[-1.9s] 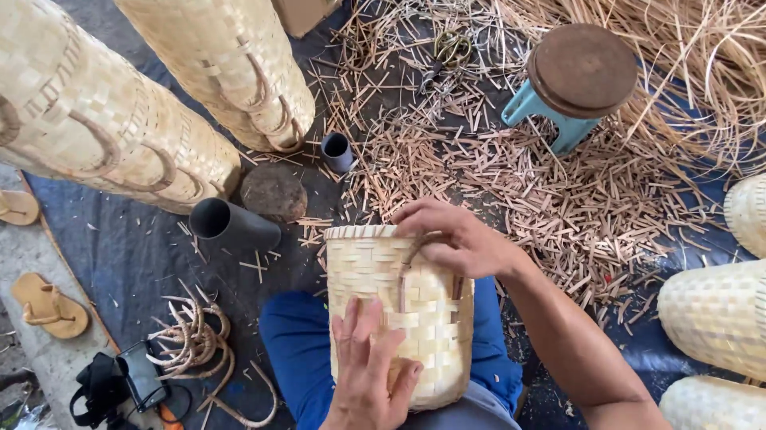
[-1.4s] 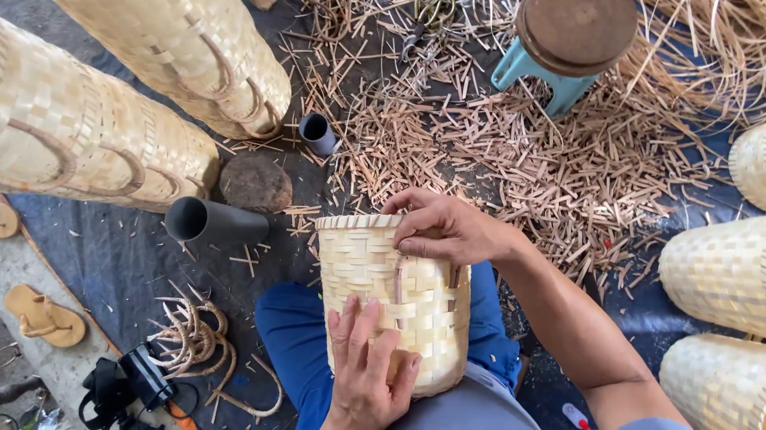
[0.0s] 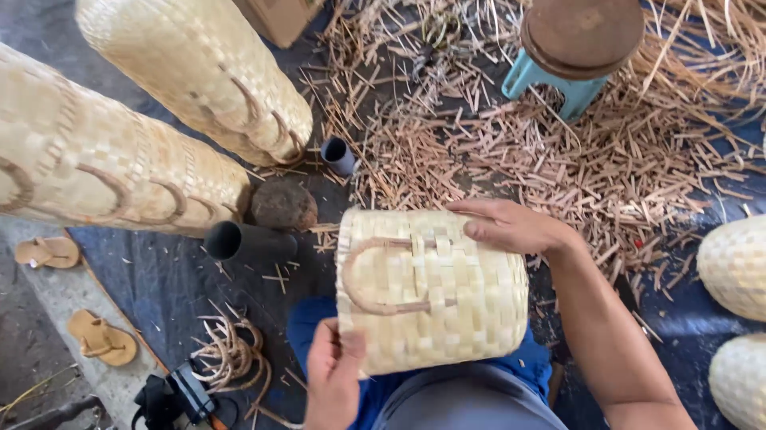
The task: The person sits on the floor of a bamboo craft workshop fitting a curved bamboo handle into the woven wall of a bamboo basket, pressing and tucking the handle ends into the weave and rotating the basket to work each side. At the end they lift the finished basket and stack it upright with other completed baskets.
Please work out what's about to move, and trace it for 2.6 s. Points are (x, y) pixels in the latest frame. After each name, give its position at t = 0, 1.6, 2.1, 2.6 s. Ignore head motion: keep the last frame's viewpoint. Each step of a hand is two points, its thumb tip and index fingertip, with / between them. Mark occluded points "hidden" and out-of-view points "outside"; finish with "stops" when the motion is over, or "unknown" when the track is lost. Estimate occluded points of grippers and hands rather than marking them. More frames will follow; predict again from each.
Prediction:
woven bamboo basket: (433, 290) (421, 311) (437, 270) (402, 248)
curved bamboo handle: (352, 275) (356, 341) (368, 181) (341, 178)
left hand: (356, 334)/(359, 330) (298, 358)/(350, 313) unknown
right hand: (465, 237)/(451, 205) (468, 297)/(447, 248) (516, 231)/(486, 226) (507, 249)/(490, 207)

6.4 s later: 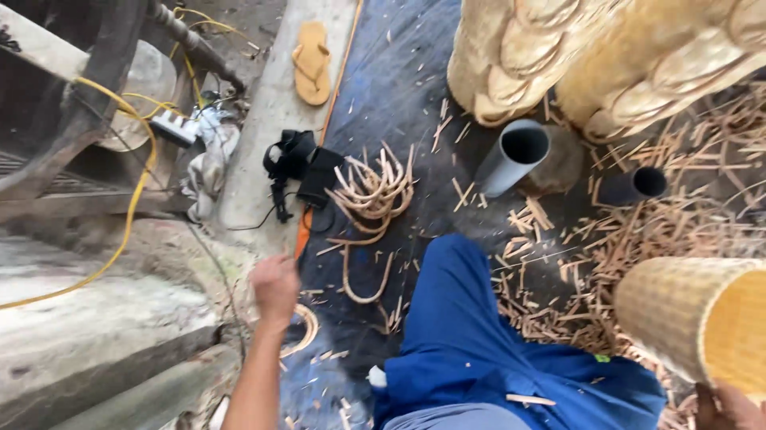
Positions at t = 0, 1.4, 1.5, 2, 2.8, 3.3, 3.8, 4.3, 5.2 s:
woven bamboo basket: (700, 320) outside outside outside outside outside outside outside outside
curved bamboo handle: (305, 325) (503, 250) (590, 297) outside outside outside outside outside outside
curved bamboo handle: (312, 328) (528, 266) (635, 327) outside outside stops
left hand: (291, 261)/(289, 256) (470, 300)/(471, 284) (534, 311)/(535, 287) (704, 388)/(745, 370) outside/(633, 405) outside/(633, 416) (614, 405)/(620, 395) outside/(601, 395) outside/(616, 420)
right hand: (681, 365)/(711, 361) (550, 377)/(594, 358) (578, 366)/(602, 355) outside outside outside outside outside outside

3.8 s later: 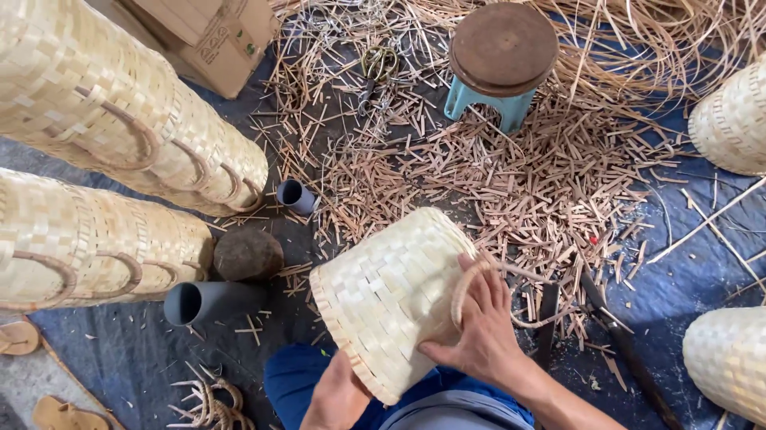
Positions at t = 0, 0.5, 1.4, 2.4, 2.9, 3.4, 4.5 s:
woven bamboo basket: (395, 299) (408, 321) (413, 307) (437, 317) (417, 308) (442, 319) (409, 323)
curved bamboo handle: (464, 282) (513, 260) (491, 298) (556, 265) (558, 259) (541, 241) (466, 293)
left hand: (356, 346)/(374, 319) (368, 374)/(375, 330) (393, 360)/(394, 330) (377, 347)/(402, 328) (348, 386)/(362, 359) unknown
right hand: (425, 353)/(455, 274) (469, 298)/(511, 291) (442, 339)/(466, 272) (516, 278)/(530, 289) (521, 266)/(532, 280) (528, 246)/(517, 249) (411, 363)/(437, 304)

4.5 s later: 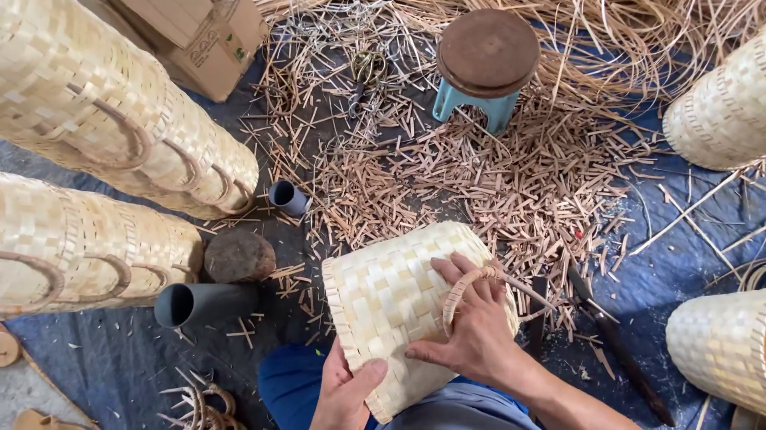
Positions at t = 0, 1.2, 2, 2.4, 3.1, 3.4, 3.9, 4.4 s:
woven bamboo basket: (409, 313) (415, 301) (407, 314) (407, 319) (377, 300) (377, 307) (383, 316) (362, 326)
curved bamboo handle: (462, 287) (469, 333) (455, 279) (446, 285) (475, 250) (477, 256) (479, 259) (504, 253)
left hand: (381, 361)/(371, 314) (381, 356)/(369, 316) (384, 363)/(383, 326) (386, 369)/(389, 331) (300, 358)/(280, 335) (280, 324)/(276, 321) (295, 309)/(297, 312) (291, 320)/(288, 315)
right hand: (410, 357)/(434, 298) (428, 382)/(410, 347) (429, 350)/(451, 330) (416, 357)/(431, 311) (455, 262)/(462, 266) (457, 279)/(458, 265) (467, 290)/(457, 259) (518, 249)/(516, 230)

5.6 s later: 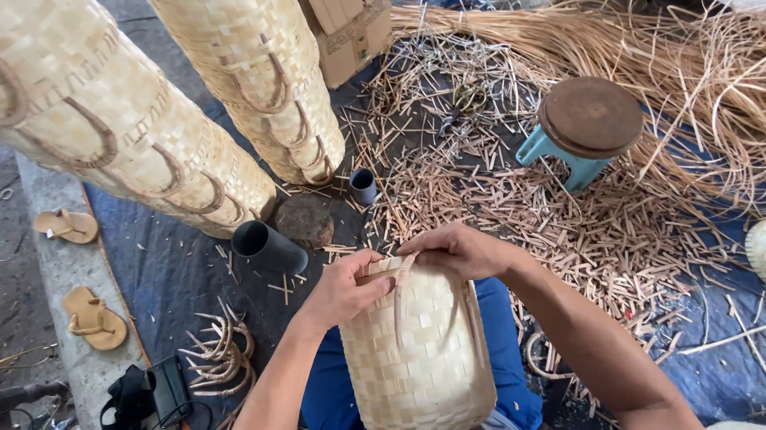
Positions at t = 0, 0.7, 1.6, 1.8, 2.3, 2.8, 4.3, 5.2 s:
curved bamboo handle: (408, 263) (416, 265) (416, 260) (415, 265) (410, 275) (387, 246) (332, 261) (357, 265)
left hand: (392, 285)/(388, 275) (410, 312)/(384, 256) (417, 310)/(390, 260) (415, 312)/(391, 263) (413, 311)/(391, 263) (369, 259)/(371, 251) (309, 264)/(337, 252) (336, 255)/(362, 253)
right hand: (422, 263)/(400, 254) (427, 263)/(412, 250) (420, 254)/(413, 246) (420, 266)/(415, 260) (415, 277)/(407, 266) (424, 309)/(393, 249) (368, 263)/(383, 256) (393, 267)/(406, 261)

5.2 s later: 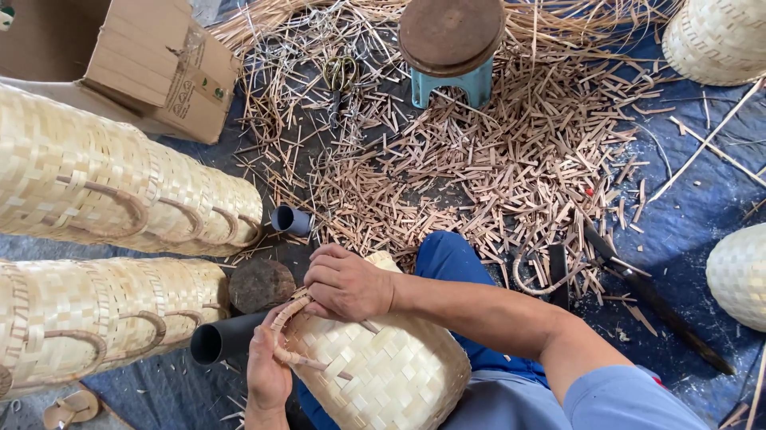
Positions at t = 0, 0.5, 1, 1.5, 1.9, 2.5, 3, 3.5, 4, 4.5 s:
woven bamboo basket: (377, 356) (376, 358) (379, 358) (381, 338) (381, 339) (381, 351) (380, 362) stops
curved bamboo handle: (280, 325) (286, 318) (292, 315) (291, 287) (292, 291) (308, 284) (323, 299) (325, 298) (329, 300) (331, 288)
left hand: (257, 326)/(292, 301) (260, 314)/(298, 295) (265, 318)/(293, 294) (411, 361)/(384, 345) (418, 361)/(390, 354) (351, 353)/(311, 344) (324, 323)/(313, 292) (334, 319)/(316, 290) (342, 327)/(321, 292) (344, 320)/(321, 289)
right hand: (307, 311)/(317, 297) (316, 316)/(326, 298) (311, 314)/(332, 302) (310, 286)/(332, 273) (309, 291)/(333, 279) (335, 286)/(348, 275) (320, 304)/(310, 296) (322, 287)/(321, 283) (332, 295)/(332, 295) (328, 299)/(329, 287)

